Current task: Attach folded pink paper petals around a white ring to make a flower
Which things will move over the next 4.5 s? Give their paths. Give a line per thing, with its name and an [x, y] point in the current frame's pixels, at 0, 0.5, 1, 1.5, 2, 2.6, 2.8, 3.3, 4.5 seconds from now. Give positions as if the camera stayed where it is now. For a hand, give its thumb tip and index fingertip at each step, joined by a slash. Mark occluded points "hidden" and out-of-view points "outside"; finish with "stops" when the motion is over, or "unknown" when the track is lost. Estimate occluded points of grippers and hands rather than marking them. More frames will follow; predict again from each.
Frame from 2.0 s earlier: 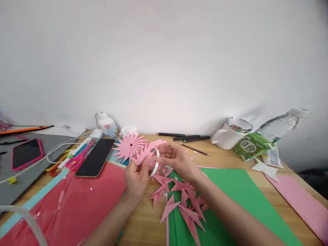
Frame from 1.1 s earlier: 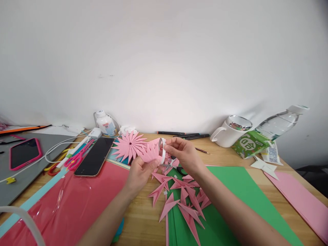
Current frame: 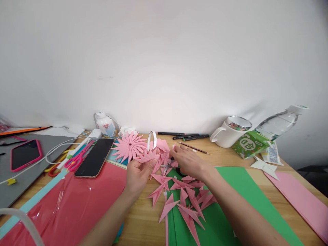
black-handled scissors: [179, 170] [178, 164] [201, 124] [184, 144] [173, 153] [173, 147] [172, 145] [172, 145] [170, 149]
left hand: [157, 160]/[158, 156] [156, 159]/[157, 154] [155, 159]/[157, 158] [156, 162]/[158, 159] [157, 162]/[158, 158] [156, 162]/[158, 163] [155, 161]/[157, 162] [158, 163]/[160, 158] [155, 161]/[156, 155]
right hand: [184, 163]/[172, 159] [183, 163]/[175, 156] [207, 124]/[192, 117] [175, 153]/[172, 143] [173, 161]/[166, 147] [183, 149]/[167, 142] [181, 146]/[168, 139] [169, 148]/[167, 140] [171, 154]/[162, 145]

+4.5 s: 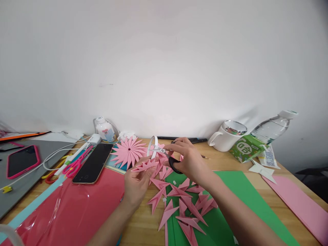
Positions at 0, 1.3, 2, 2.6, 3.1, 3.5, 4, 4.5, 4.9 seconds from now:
partly assembled pink paper flower: [145, 167] [150, 170] [156, 174] [149, 174] [145, 173] stops
white tape ring: [153, 148] [155, 150] [161, 155] [154, 149] stops
black-handled scissors: [169, 154] [171, 150] [177, 152] [176, 150] [172, 155] [172, 155] [172, 154] [173, 154] [175, 154]
left hand: [154, 166]/[155, 160] [158, 169]/[160, 166] [163, 174]/[166, 171] [152, 172]/[157, 168] [151, 171]/[156, 167] [152, 169]/[155, 167] stops
right hand: [170, 159]/[161, 150] [166, 156]/[166, 149] [172, 152]/[173, 151] [174, 159]/[172, 146] [175, 161]/[166, 152] [178, 161]/[167, 155] [181, 161]/[165, 152] [180, 161]/[166, 154] [180, 161]/[170, 156]

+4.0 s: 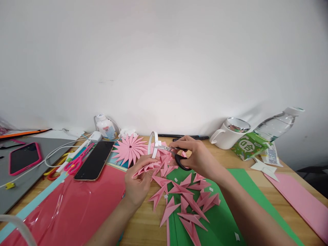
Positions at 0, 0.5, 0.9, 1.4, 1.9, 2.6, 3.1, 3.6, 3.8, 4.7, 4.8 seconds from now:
right hand: [183, 159]/[167, 149] [182, 158]/[167, 151] [182, 158]/[171, 153] [178, 160]/[172, 155] [177, 160]/[168, 150] [174, 161]/[172, 154] [179, 157]/[172, 152] [191, 152]/[178, 150] [192, 150]/[179, 149] [179, 151]/[170, 146] [179, 147]/[170, 144]

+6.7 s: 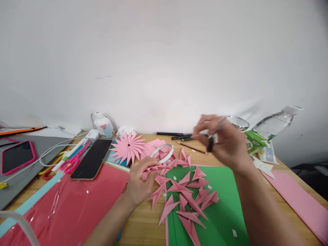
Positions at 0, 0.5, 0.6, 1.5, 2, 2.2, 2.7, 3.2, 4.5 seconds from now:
partly assembled pink paper flower: [155, 169] [155, 165] [154, 164] [150, 159] [145, 157] [140, 155] [144, 156] [145, 156] [149, 157]
white tape ring: [162, 154] [148, 157] [149, 158] [151, 159] [153, 159] [153, 159] hidden hidden hidden
black-handled scissors: [213, 137] [191, 154] [189, 158] hidden hidden hidden [198, 162] stops
folded pink paper petal: hidden hidden hidden hidden hidden [171, 156] [168, 150] [158, 153] [160, 153]
left hand: [158, 170]/[162, 168] [154, 165]/[156, 161] [158, 166]/[158, 159] [162, 164]/[163, 163] [157, 159]/[154, 160] [152, 156]/[149, 158] [157, 160]/[156, 164] [157, 159]/[157, 160] [160, 163]/[155, 163]
right hand: [195, 139]/[205, 138] [196, 160]/[188, 153] [197, 163]/[188, 154] [166, 159]/[166, 159] [176, 150]/[169, 151] [179, 164]/[173, 166] [171, 153]/[169, 153] [161, 155]/[159, 160] [161, 160]/[160, 163]

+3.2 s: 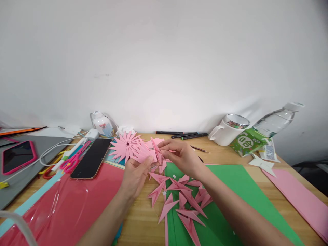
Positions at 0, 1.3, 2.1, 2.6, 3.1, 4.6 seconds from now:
partly assembled pink paper flower: [143, 154] [148, 155] [150, 157] [149, 156] stops
left hand: [156, 157]/[156, 158] [159, 160]/[154, 161] [163, 166]/[160, 167] [160, 163]/[158, 166] [158, 161]/[156, 162] [161, 161]/[156, 158]
right hand: [160, 152]/[158, 158] [159, 158]/[159, 161] [160, 160]/[166, 169] [159, 161]/[156, 161] [158, 162]/[155, 161] [157, 154]/[161, 152]

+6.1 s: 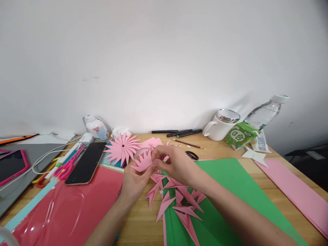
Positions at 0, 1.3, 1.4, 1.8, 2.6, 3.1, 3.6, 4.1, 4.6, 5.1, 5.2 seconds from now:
partly assembled pink paper flower: [143, 163] [131, 164] [132, 164] [130, 163] stops
small white piece of tape: [154, 163] [151, 155] [151, 155] [146, 161] [151, 155] [148, 156] [150, 154] hidden hidden hidden hidden
left hand: [157, 164]/[154, 164] [150, 160]/[145, 152] [149, 160]/[147, 156] [145, 160]/[143, 155] [144, 159]/[142, 153] [143, 158]/[141, 152] [145, 158]/[145, 155] [147, 158]/[148, 156] [146, 158]/[146, 154] stops
right hand: [159, 162]/[156, 166] [157, 156]/[154, 164] [156, 156]/[153, 161] [149, 163]/[145, 161] [149, 160]/[150, 155] [150, 156]/[148, 149] [155, 153]/[153, 158] [160, 148]/[161, 149] [167, 146]/[158, 154] [161, 155]/[150, 152] [159, 156]/[151, 158]

